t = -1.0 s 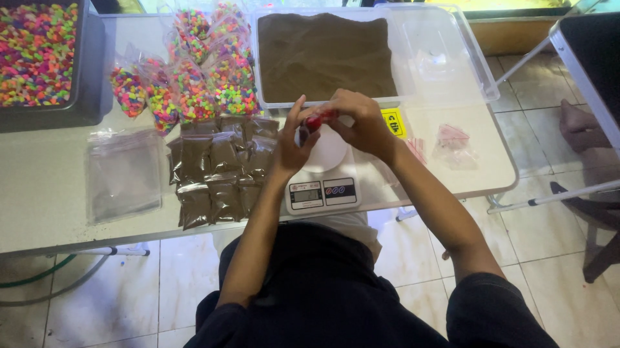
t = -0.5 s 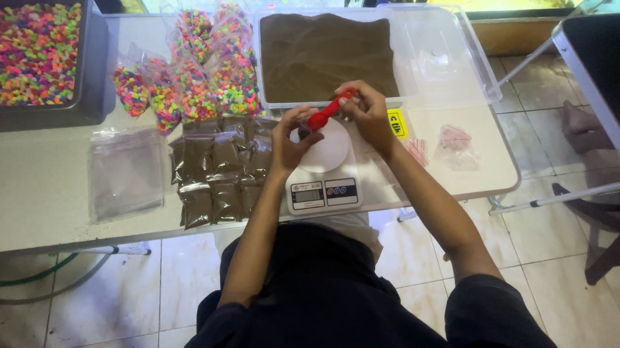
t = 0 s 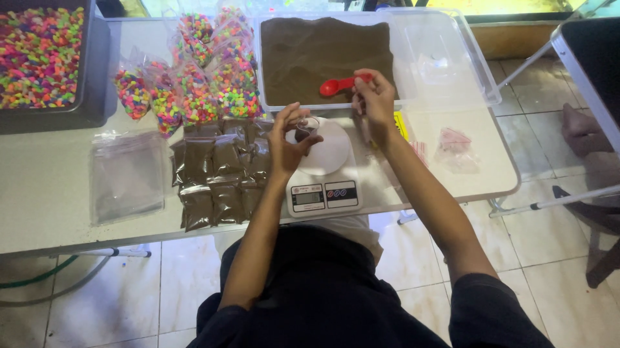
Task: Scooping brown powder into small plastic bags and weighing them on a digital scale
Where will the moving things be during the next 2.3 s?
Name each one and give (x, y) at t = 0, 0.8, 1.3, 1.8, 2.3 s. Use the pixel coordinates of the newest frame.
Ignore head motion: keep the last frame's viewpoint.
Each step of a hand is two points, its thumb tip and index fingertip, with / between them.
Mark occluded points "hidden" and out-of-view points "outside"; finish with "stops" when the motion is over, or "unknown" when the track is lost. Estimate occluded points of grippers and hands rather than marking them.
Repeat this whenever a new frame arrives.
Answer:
red plastic scoop: (345, 84) (324, 86) (335, 79) (343, 74) (333, 102)
right hand: (356, 80)/(355, 74) (321, 93)/(324, 81) (336, 81)/(341, 72) (356, 76)/(357, 69) (347, 101)/(346, 95)

